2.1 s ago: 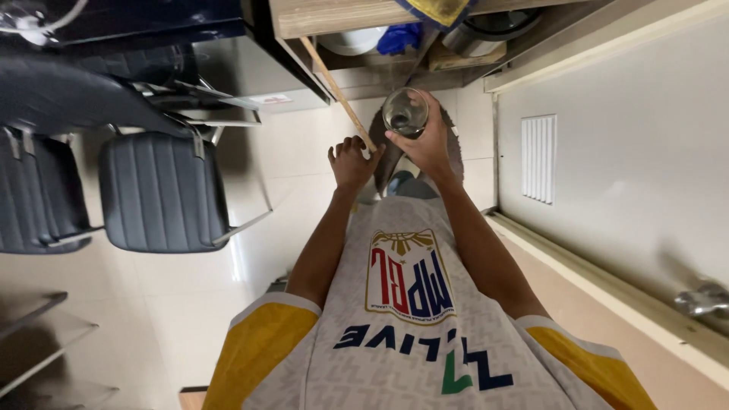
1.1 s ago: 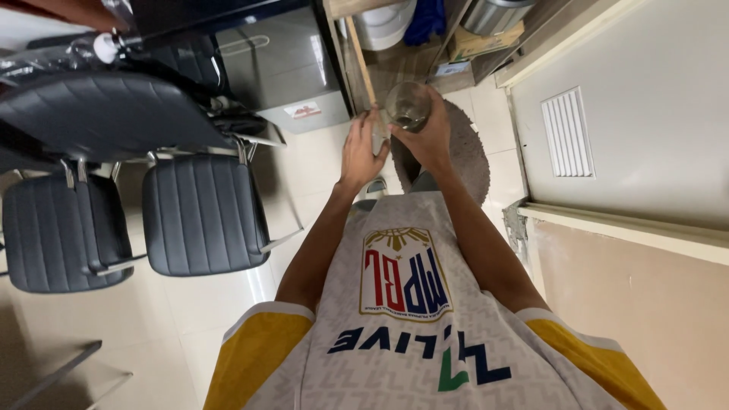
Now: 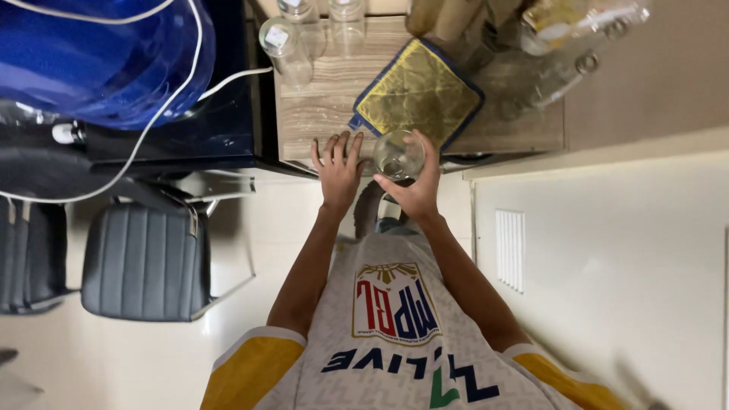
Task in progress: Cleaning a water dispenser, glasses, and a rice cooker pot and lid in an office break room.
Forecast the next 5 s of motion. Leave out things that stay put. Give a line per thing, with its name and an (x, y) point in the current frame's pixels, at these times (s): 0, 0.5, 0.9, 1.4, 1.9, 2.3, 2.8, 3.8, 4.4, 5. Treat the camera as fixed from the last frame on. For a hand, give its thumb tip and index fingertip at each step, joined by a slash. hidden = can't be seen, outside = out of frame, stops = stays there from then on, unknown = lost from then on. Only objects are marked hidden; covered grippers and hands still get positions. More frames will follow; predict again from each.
clear drinking glass with spoon: (399, 156) (333, 121) (307, 75) (320, 78) (333, 96) (339, 144) (344, 252) outside outside outside
upside-down glass with sticker: (285, 48) (285, 48) (285, 48) (273, 63) (282, 112) (297, 169) (289, 241) outside outside outside
left hand: (365, 164)/(359, 135) (345, 165)/(336, 150) (299, 134)/(288, 122) (279, 75)/(230, 50) (290, 122)/(260, 94) (291, 192)/(291, 152) (288, 269)/(285, 234) outside outside outside
right hand: (376, 178)/(414, 132) (316, 146)/(345, 89) (291, 97)/(325, 48) (297, 95)/(334, 53) (310, 117)/(346, 80) (313, 167)/(350, 124) (317, 264)/(359, 235) outside outside outside

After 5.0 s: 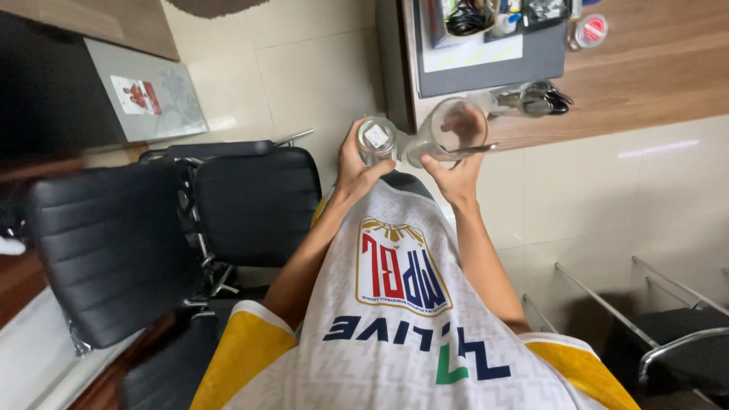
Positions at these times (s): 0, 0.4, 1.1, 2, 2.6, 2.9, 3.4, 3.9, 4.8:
clear drinking glass with spoon: (450, 132) (483, 124) (484, 103) (467, 96) (514, 134) (514, 134) (514, 134) (514, 134) hidden
upside-down glass with sticker: (378, 141) (401, 131) (429, 142) (426, 108) (465, 151) (465, 151) (465, 151) (465, 151) hidden
left hand: (391, 160)/(377, 121) (407, 155)/(402, 116) (436, 154)/(425, 122) (437, 119)/(406, 88) (451, 178)/(424, 145) (431, 225)/(418, 192) (292, 332)/(276, 302) (251, 341)/(246, 312) (83, 179)/(69, 152)
right hand: (419, 157)/(466, 109) (448, 146)/(507, 102) (456, 116)/(502, 85) (442, 113)/(480, 72) (487, 154)/(514, 142) (442, 200)/(449, 193) (324, 285)/(322, 281) (250, 294)/(251, 289) (114, 118)/(128, 117)

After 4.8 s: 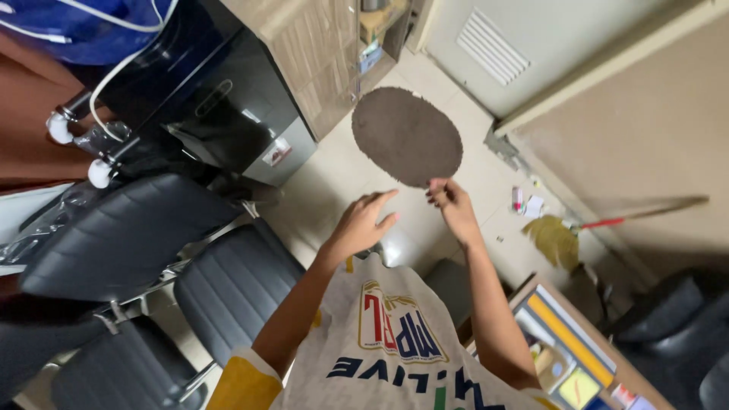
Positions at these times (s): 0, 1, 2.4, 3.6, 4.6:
upside-down glass with sticker: hidden outside outside (403, 204) (461, 268)
upside-down glass with sticker: hidden outside outside (441, 156) (494, 236)
left hand: (397, 214)/(395, 189) outside outside (421, 216)/(397, 188) (471, 279)/(450, 248)
right hand: (435, 185)/(430, 185) outside outside (427, 169)/(443, 144) (473, 247)/(487, 218)

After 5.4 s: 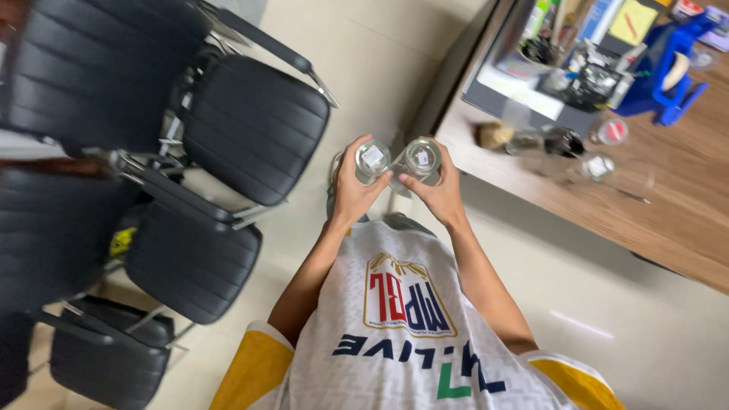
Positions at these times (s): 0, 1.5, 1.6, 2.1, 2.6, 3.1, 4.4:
upside-down glass with sticker: (371, 162) (465, 122) (466, 115) (459, 100) (461, 110) (461, 110) hidden
upside-down glass with sticker: (418, 163) (508, 112) (507, 107) (496, 96) (500, 101) (500, 101) hidden
left hand: (389, 173)/(369, 136) (476, 145)/(466, 111) (478, 136)/(466, 105) (475, 121)/(448, 89) (461, 134)/(430, 111) (380, 182)/(376, 168) (245, 39)/(244, 19)
right hand: (401, 178)/(420, 141) (493, 124)/(525, 103) (490, 122)/(522, 99) (479, 116)/(513, 85) (482, 141)/(505, 127) (391, 193)/(392, 205) (259, 18)/(257, 16)

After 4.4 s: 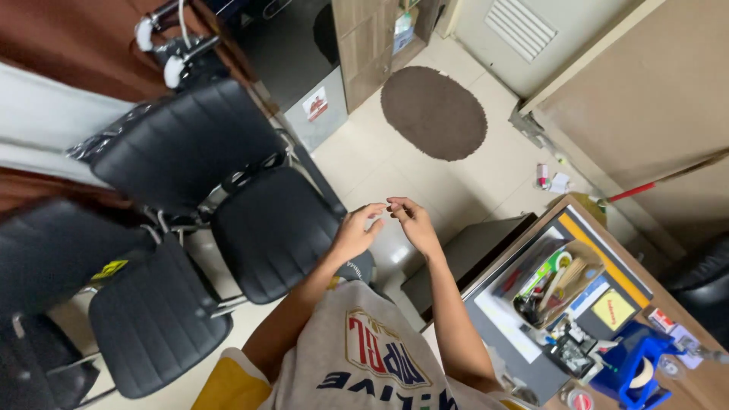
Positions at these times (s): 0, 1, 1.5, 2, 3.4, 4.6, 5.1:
left hand: (384, 221)/(384, 205) (392, 25)/(394, 19) outside outside outside outside outside
right hand: (395, 204)/(389, 200) (410, 19)/(405, 19) outside outside outside outside outside

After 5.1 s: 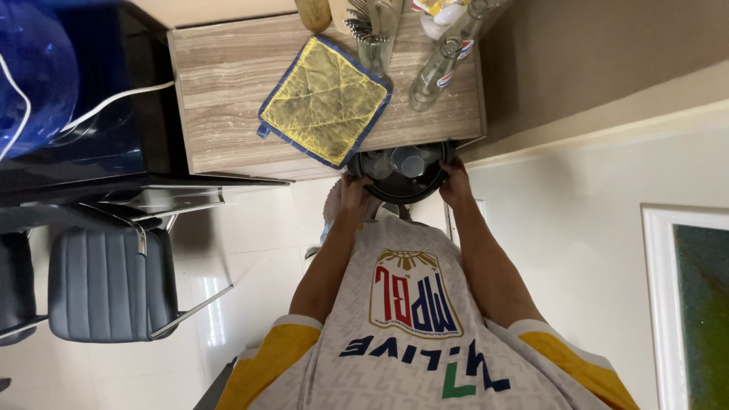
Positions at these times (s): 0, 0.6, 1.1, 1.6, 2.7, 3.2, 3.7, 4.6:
rice cooker with glass lid: (401, 169) (390, 198) (287, 224) (186, 157) (148, 77) (155, 80) (174, 71) (166, 64)
yellow pot holder with blue trim: (325, 101) (325, 101) (325, 101) (325, 101) (325, 101) (333, 123) (295, 181) (272, 186)
left hand: (369, 180)/(357, 170) (353, 217)/(334, 192) (241, 244)/(238, 224) (150, 193)/(136, 181) (143, 134)/(137, 133) (146, 124)/(140, 118) (158, 105)/(158, 104) (222, 187)/(240, 190)
right hand: (442, 161)/(445, 149) (430, 212)/(438, 200) (354, 239)/(361, 233) (286, 133)/(296, 132) (287, 134)/(293, 115) (295, 134)/(296, 125) (303, 183)/(304, 177) (307, 136)/(293, 153)

